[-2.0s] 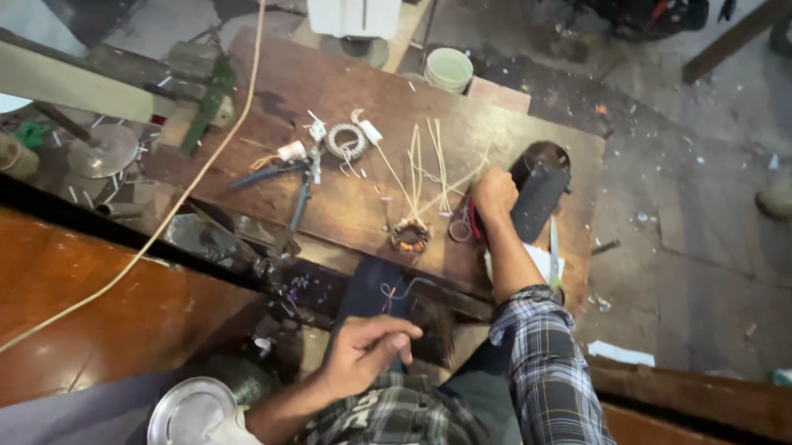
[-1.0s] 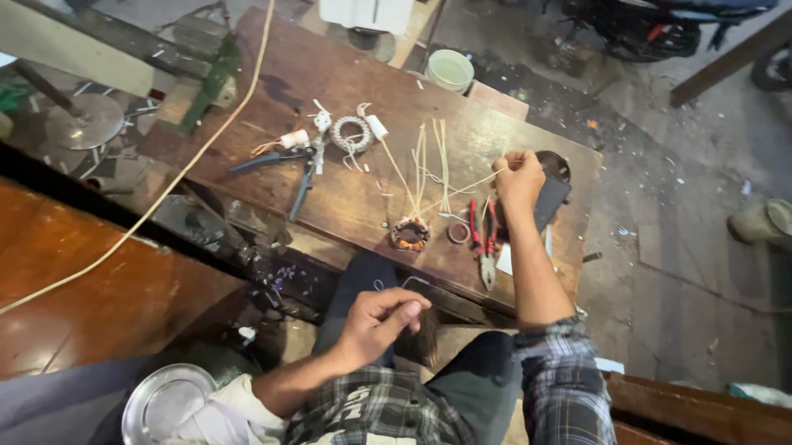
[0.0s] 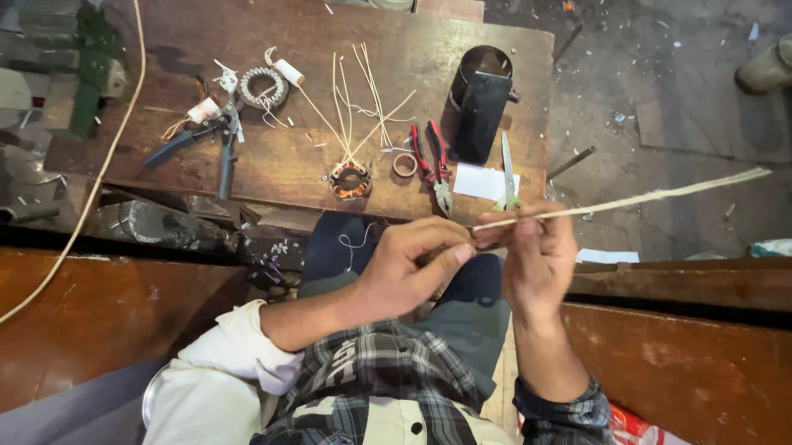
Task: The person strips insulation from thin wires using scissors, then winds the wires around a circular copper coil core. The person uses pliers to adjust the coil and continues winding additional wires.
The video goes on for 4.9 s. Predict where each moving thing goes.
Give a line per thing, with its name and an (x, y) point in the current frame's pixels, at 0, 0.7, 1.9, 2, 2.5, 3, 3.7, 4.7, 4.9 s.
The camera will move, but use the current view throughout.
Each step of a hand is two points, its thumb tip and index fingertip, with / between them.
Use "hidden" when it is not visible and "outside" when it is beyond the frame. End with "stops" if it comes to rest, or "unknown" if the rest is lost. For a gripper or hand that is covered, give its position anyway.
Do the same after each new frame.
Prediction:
thin cream insulated wire: (625, 201) (656, 244) (637, 240) (636, 241) (610, 232) (646, 206) (576, 192) (535, 184) (537, 199)
left hand: (465, 252)/(470, 244) (488, 278)/(500, 269) (486, 274)/(495, 265) (486, 272)/(497, 264) (478, 271)/(472, 236) (450, 258)/(449, 228) (435, 240)/(433, 223) (426, 224)/(425, 212) (427, 220)/(426, 197)
right hand: (529, 223)/(526, 211) (589, 261)/(583, 245) (581, 250)/(574, 239) (580, 250)/(573, 240) (532, 250)/(531, 246) (507, 233)/(506, 224) (468, 221)/(462, 210) (474, 208)/(472, 200) (469, 212)/(469, 203)

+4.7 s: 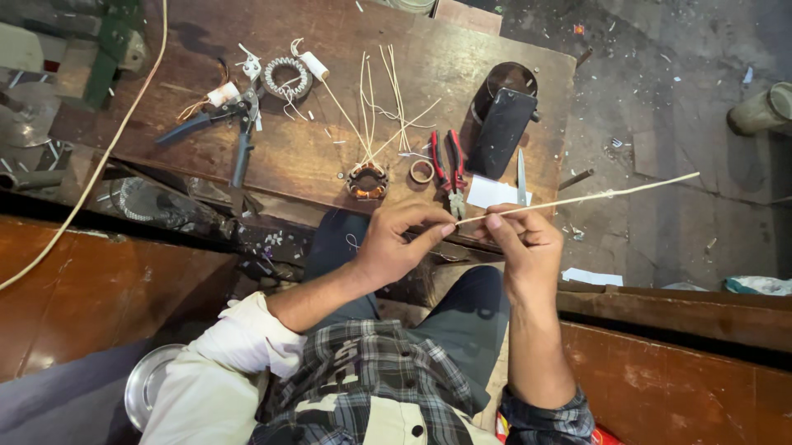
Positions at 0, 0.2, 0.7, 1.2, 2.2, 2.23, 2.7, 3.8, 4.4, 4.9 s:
thin cream insulated wire: (579, 199) (571, 214) (595, 217) (590, 210) (580, 223) (581, 233) (582, 234) (551, 223) (560, 232) (543, 235)
left hand: (447, 230)/(448, 218) (450, 226)/(451, 203) (444, 236)/(445, 219) (450, 244)/(450, 231) (448, 241)/(447, 233) (448, 240)/(447, 233) (447, 241)/(449, 235) (441, 240)/(442, 231) (430, 230)/(432, 222) (433, 228)/(434, 220)
right hand: (494, 220)/(492, 212) (488, 224)/(488, 215) (484, 225)/(483, 213) (478, 230)/(476, 219) (465, 231)/(462, 220) (466, 231)/(463, 220) (464, 234)/(463, 224) (459, 231)/(456, 225) (455, 227)/(450, 221) (451, 224)/(446, 223)

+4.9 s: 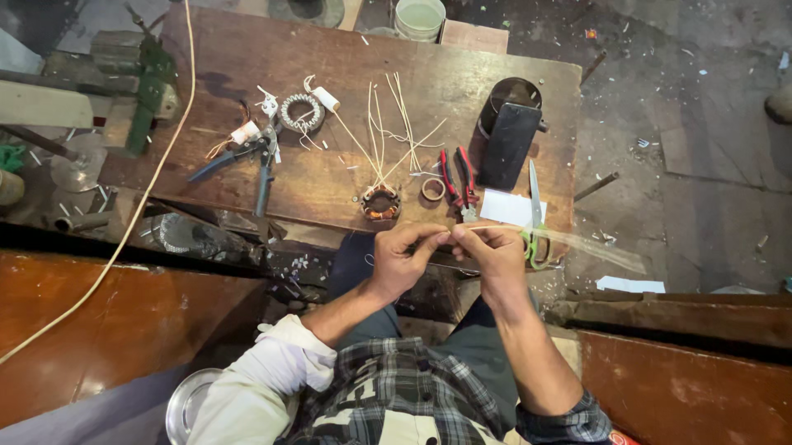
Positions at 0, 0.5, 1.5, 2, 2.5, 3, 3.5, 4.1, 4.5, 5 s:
thin cream insulated wire: (551, 235) (528, 218) (539, 203) (560, 218) (569, 226) (544, 201) (530, 211) (535, 213) (557, 203) (537, 208)

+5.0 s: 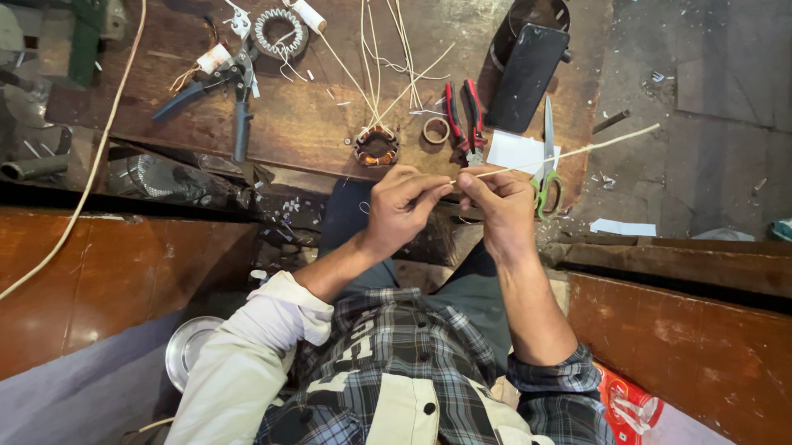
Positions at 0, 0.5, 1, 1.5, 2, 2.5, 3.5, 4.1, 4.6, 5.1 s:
thin cream insulated wire: (557, 157) (569, 164) (551, 151) (552, 141) (572, 157) (568, 138) (537, 154) (541, 164) (556, 159) (537, 154)

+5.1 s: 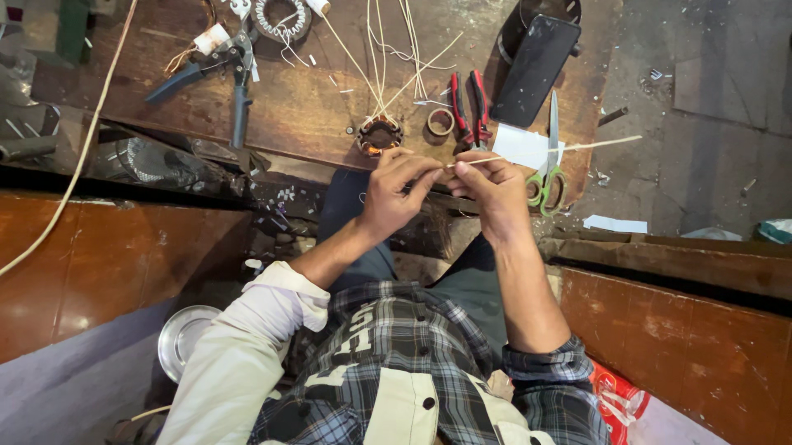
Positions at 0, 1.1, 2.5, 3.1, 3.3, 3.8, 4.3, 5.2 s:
thin cream insulated wire: (544, 150) (544, 143) (553, 134) (553, 138) (530, 130) (525, 146) (545, 137) hidden
left hand: (438, 174)/(438, 166) (436, 174)/(436, 168) (437, 176)/(435, 170) (435, 176)/(434, 170) (434, 175)/(432, 170) (435, 173)/(434, 167) (432, 173)/(434, 162) (660, 145)/(649, 137)
right hand: (461, 167)/(461, 158) (459, 161)/(456, 164) (449, 170)/(454, 154) (457, 160)/(458, 164) (456, 161)/(456, 162) (452, 159)/(451, 164) (446, 164)/(442, 164) (439, 178)/(439, 173)

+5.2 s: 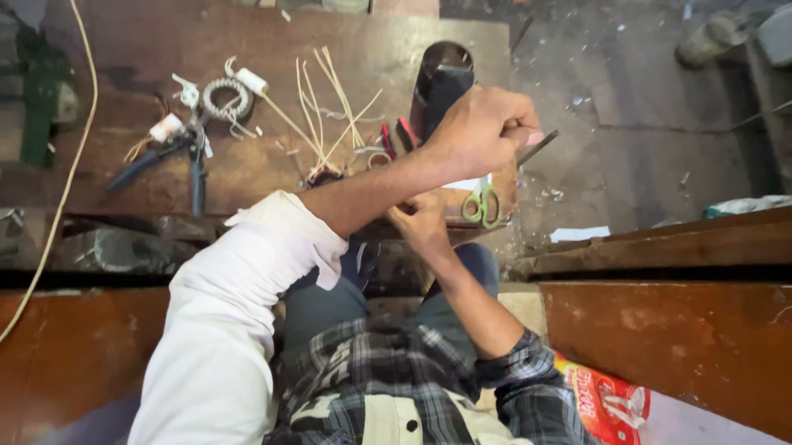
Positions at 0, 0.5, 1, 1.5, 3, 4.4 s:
thin cream insulated wire: hidden hidden (448, 169) (376, 131) (345, 151) hidden
green-handled scissors: (484, 188) (484, 188) (484, 188) (475, 172) (363, 185) (366, 190)
left hand: (537, 133)/(530, 129) (519, 102)/(506, 112) (401, 200)/(403, 175) (355, 175)/(361, 168) (358, 201)/(355, 187) (357, 199)/(358, 187)
right hand: (385, 202)/(384, 197) (403, 179)/(396, 183) (423, 179)/(418, 167) (468, 205)/(496, 163) (361, 224)/(375, 171) (356, 228)/(371, 178)

